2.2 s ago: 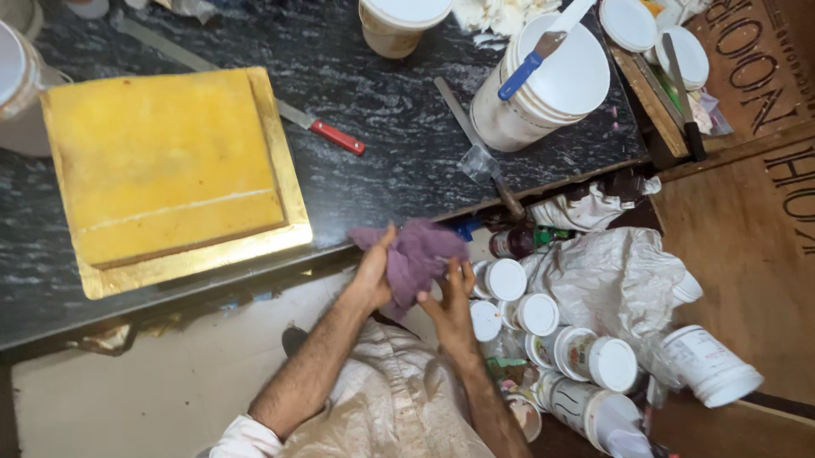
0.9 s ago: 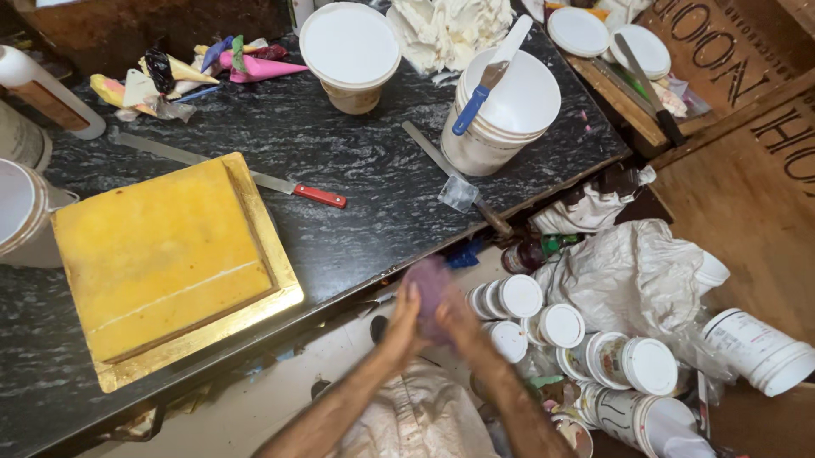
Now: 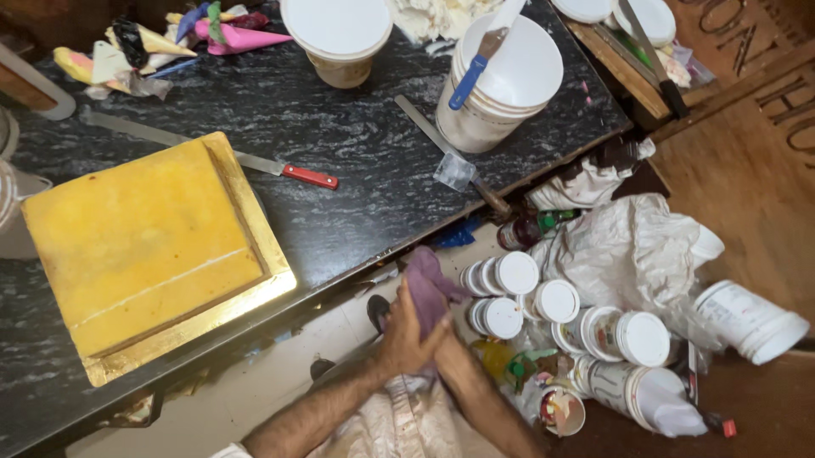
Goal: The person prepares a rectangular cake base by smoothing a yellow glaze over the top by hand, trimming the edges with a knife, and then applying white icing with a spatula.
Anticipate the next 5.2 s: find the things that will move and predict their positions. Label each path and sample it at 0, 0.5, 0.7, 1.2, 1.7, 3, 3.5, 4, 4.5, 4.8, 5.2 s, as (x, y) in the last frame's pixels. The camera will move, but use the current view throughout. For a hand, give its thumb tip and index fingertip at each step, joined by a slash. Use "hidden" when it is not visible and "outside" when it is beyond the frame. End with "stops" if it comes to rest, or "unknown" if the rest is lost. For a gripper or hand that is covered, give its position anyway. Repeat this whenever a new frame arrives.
purple cloth: (429, 288) (401, 280) (377, 309) (264, 348) hidden (49, 322) stops
yellow cake on gold board: (153, 252) (153, 252) (153, 252) (153, 252) (153, 252) (265, 189) (270, 183) (284, 169) (261, 177) (256, 175) (265, 176)
blue-handled icing spatula: (488, 48) (488, 48) (488, 48) (488, 48) (488, 48) (338, 147) (325, 158) (381, 132) (348, 162) (341, 174) (341, 166)
left hand: (449, 317)/(411, 270) (366, 264)/(393, 262) (336, 277)/(371, 274) (224, 335)/(264, 329) (131, 290)/(178, 285) (193, 253)/(209, 235) (208, 246)/(229, 226) (214, 289)/(255, 262) (195, 243)/(241, 212) (221, 269)/(258, 244) (172, 285)/(217, 242)
right hand: (467, 326)/(430, 317) (391, 288)/(390, 278) (395, 283)/(396, 269) (476, 191)/(486, 181) (583, 145)/(587, 139) (374, 209)/(365, 176) (380, 206)/(350, 178) (402, 195)/(390, 153) (382, 209)/(363, 176) (366, 242)/(353, 209) (380, 226)/(368, 193)

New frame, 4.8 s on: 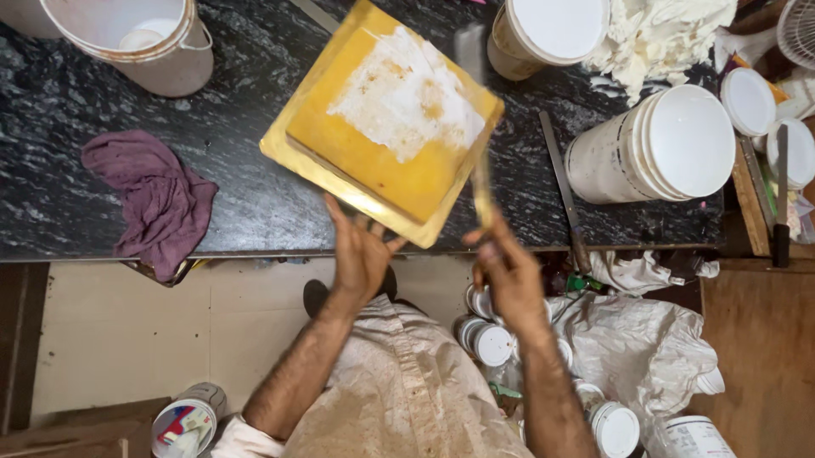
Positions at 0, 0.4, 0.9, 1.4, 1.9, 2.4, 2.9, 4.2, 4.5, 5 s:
purple cloth: (152, 200) (152, 200) (152, 200) (152, 200) (152, 200) (152, 200) (152, 200) (108, 223) (207, 241) (158, 185)
yellow cake on gold board: (386, 121) (393, 126) (383, 126) (386, 121) (367, 126) (374, 126) (321, 84) stops
blue-handled icing spatula: (480, 172) (474, 158) (473, 249) (468, 153) (480, 213) (471, 258) (516, 216) (255, 231) (182, 191) (266, 257)
left hand: (321, 210)/(347, 189) (262, 200)/(308, 166) (280, 198)/(309, 166) (307, 192)/(329, 160) (299, 197)/(328, 162) (299, 197)/(315, 170) (174, 180)/(87, 178) (90, 188)/(128, 170) (252, 234)/(218, 209) (166, 162)/(151, 156)
right hand: (470, 253)/(475, 215) (482, 238)/(488, 201) (499, 285)/(475, 281) (480, 217)/(481, 186) (496, 257)/(486, 224) (501, 321)/(490, 284) (526, 302)/(527, 267) (299, 277)/(297, 274) (261, 260)/(267, 251) (303, 298)/(317, 292)

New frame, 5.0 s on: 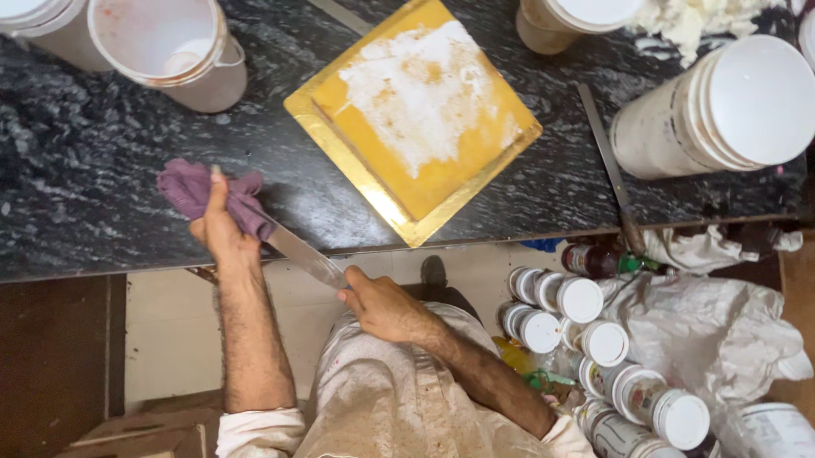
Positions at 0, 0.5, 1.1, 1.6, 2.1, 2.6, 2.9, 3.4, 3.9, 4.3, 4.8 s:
purple cloth: (210, 197) (237, 132) stops
blue-handled icing spatula: (306, 257) (580, 183) (689, 288) (528, 227) (514, 202) (519, 197) (558, 191) (531, 217) (514, 218) (512, 212) (534, 208)
open white icing bucket: (719, 111) (719, 111) (683, 106) (616, 143) (591, 171) (584, 171) (584, 173) (598, 194) (595, 201) (600, 200) (617, 185)
left hand: (219, 178)/(208, 175) (126, 89)/(129, 72) (669, 75)/(638, 63) (611, 164)/(579, 135) (567, 157)/(529, 129) (573, 171)/(535, 142) (565, 184)/(523, 156) (577, 193)/(547, 157) (574, 193)/(535, 161) (578, 196)/(536, 162) (580, 192)/(563, 143)
right hand: (341, 295)/(354, 289) (579, 274)/(571, 261) (673, 336)/(692, 307) (547, 256)/(548, 225) (508, 221)/(511, 187) (514, 219)/(520, 192) (556, 225)/(562, 203) (537, 227)/(545, 196) (535, 226)/(541, 197) (529, 227)/(534, 200) (526, 224)/(533, 200)

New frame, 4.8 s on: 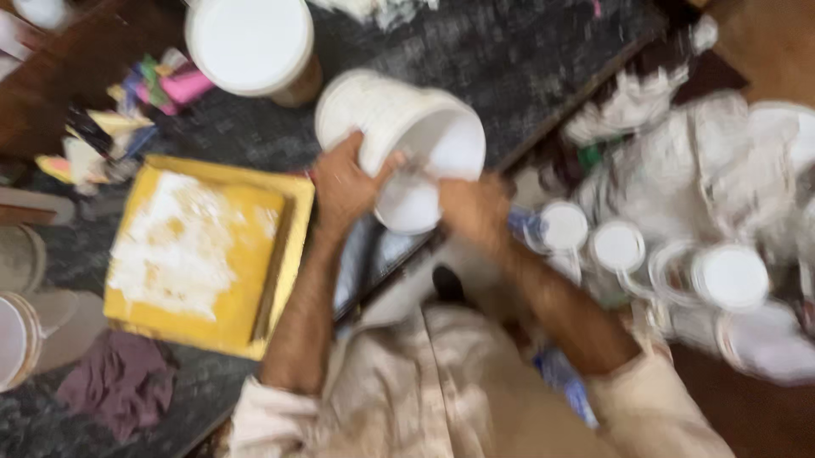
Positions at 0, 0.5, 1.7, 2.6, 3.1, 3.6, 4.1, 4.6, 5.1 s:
blue-handled icing spatula: (427, 176) (449, 103) (424, 173) (419, 210) (446, 159) (490, 215) (491, 165) (475, 232) (324, 135)
open white icing bucket: (404, 146) (390, 106) (420, 134) (421, 166) (417, 121) (382, 121) (398, 138) (373, 125) (366, 112)
left hand: (413, 156)/(369, 134) (392, 135)/(349, 133) (399, 181)/(370, 171) (414, 169)/(373, 174) (406, 173)/(380, 173) (395, 145)/(367, 168) (423, 163)/(378, 169) (349, 141)/(350, 162) (375, 275)/(385, 263)
right hand: (432, 193)/(420, 170) (447, 184)/(438, 164) (451, 201)/(432, 164) (433, 217)/(414, 200) (467, 191)/(457, 163) (540, 251)/(502, 221) (558, 196)/(537, 170) (495, 246)/(478, 222) (357, 191)/(339, 165)

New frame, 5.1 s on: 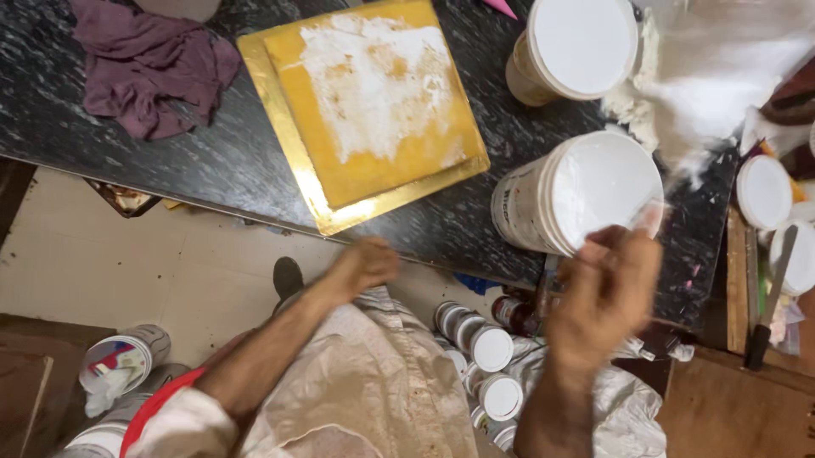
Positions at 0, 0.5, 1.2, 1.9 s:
blue-handled icing spatula: (649, 210) (423, 158) (483, 138) (400, 181)
left hand: (377, 238)/(389, 239) (274, 145)/(311, 124) (234, 206)/(307, 172) (293, 196)/(315, 173)
right hand: (595, 248)/(619, 227) (447, 208)/(447, 179) (489, 201)/(488, 167) (431, 239)/(422, 203)

